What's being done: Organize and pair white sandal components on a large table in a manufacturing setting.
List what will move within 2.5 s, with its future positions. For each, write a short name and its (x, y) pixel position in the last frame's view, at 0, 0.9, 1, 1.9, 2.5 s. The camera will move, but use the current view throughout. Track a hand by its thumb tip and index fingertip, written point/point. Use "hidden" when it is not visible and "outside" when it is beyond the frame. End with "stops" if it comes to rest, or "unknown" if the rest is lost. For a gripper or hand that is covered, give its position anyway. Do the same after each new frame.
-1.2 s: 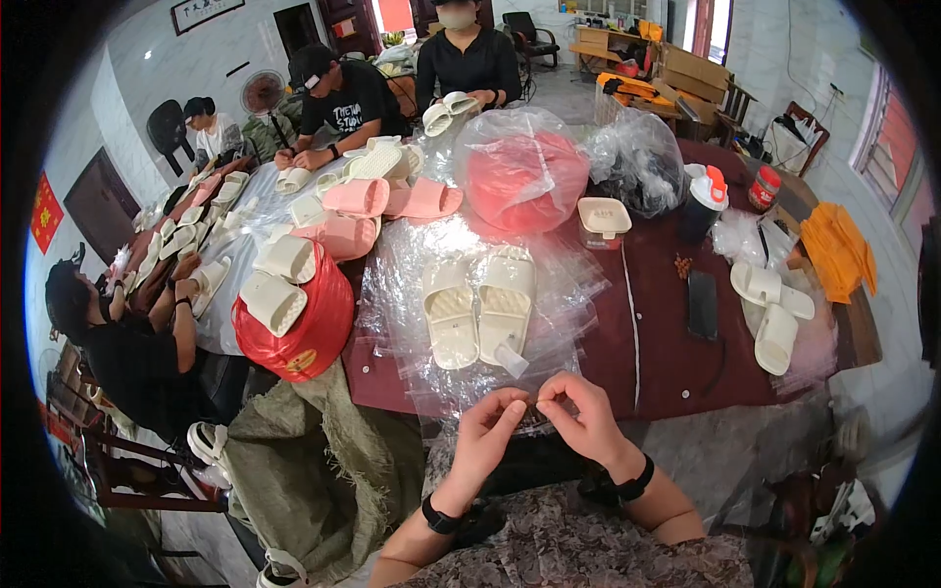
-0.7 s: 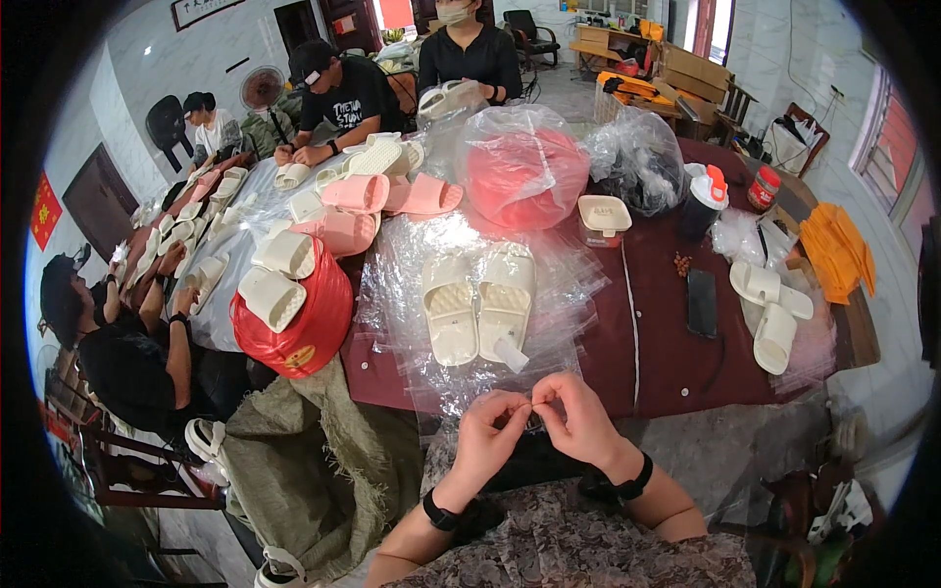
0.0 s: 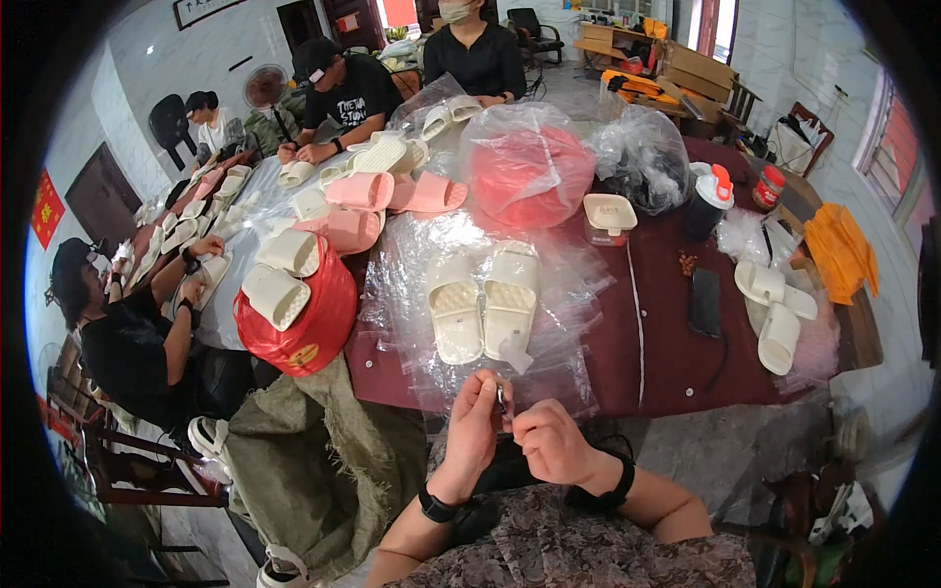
small dark brown item in clear wrapper: (503, 401) hidden hidden hidden (548, 357)
left hand: (488, 379)/(499, 382) outside outside outside (527, 374)/(517, 349)
right hand: (520, 440)/(524, 444) outside outside outside (535, 370)/(539, 350)

